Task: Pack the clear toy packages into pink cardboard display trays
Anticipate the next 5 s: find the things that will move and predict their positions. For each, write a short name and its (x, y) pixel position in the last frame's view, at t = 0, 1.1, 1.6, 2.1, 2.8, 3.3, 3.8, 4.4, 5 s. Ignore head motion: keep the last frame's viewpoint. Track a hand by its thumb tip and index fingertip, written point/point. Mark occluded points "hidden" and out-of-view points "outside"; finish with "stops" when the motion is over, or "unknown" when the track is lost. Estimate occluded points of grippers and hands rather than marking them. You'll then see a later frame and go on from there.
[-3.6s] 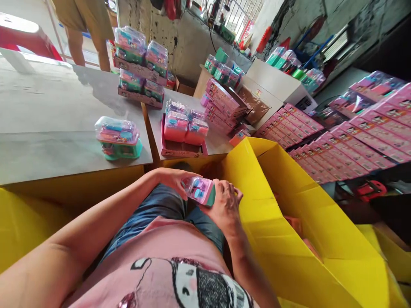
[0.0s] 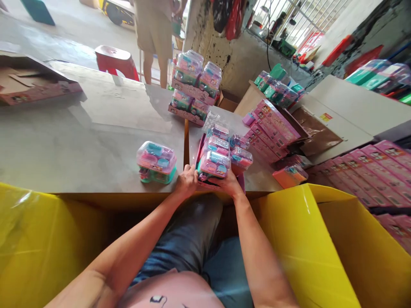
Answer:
clear toy package with green base: (157, 163) (194, 192) (272, 213) (264, 209) (260, 179) (243, 176) (241, 172) stops
left hand: (195, 171)/(197, 172) (196, 190)/(193, 170) (260, 230)/(255, 187) (260, 226)/(250, 190) (231, 197)/(234, 188) (232, 194)/(238, 192) (226, 172)/(232, 158) (222, 171)/(228, 157) (223, 172)/(230, 157)
right hand: (208, 178)/(217, 161) (208, 213)/(221, 177) unknown

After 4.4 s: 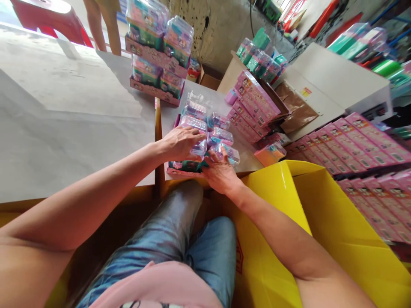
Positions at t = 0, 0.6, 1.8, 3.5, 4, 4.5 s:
clear toy package with green base: (191, 152) (192, 153) (188, 156) hidden (57, 143) (29, 113)
clear toy package with green base: (222, 157) (219, 155) (217, 161) hidden (121, 135) (102, 113)
pink display tray of toy packages: (199, 156) (199, 156) (199, 156) hidden (90, 131) (64, 105)
left hand: (199, 156)/(204, 139) (200, 158)/(207, 140) (208, 128)/(202, 116) unknown
right hand: (201, 172)/(201, 170) (213, 155)/(211, 145) (217, 131)/(221, 123) unknown

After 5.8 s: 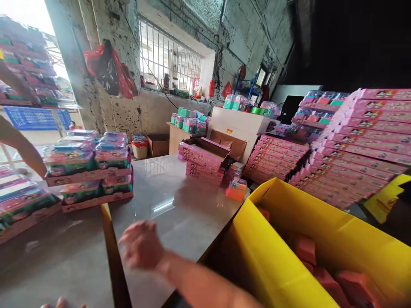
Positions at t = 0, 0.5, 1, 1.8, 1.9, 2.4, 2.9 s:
empty pink cardboard display tray: (204, 152) (205, 152) (204, 149) (159, 241) (158, 242) (161, 243) (195, 254)
right hand: (124, 250)/(120, 240) (215, 162)/(213, 163) (214, 159)/(214, 158) (179, 275)/(186, 267) (185, 272)/(192, 265) (187, 267)/(195, 260) (212, 225)/(217, 221)

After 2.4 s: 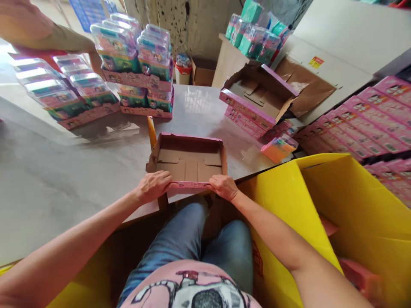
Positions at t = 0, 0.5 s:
empty pink cardboard display tray: (188, 163) (212, 182)
left hand: (175, 182)/(167, 184) (190, 172)/(181, 157)
right hand: (205, 187)/(212, 185) (237, 168)/(243, 168)

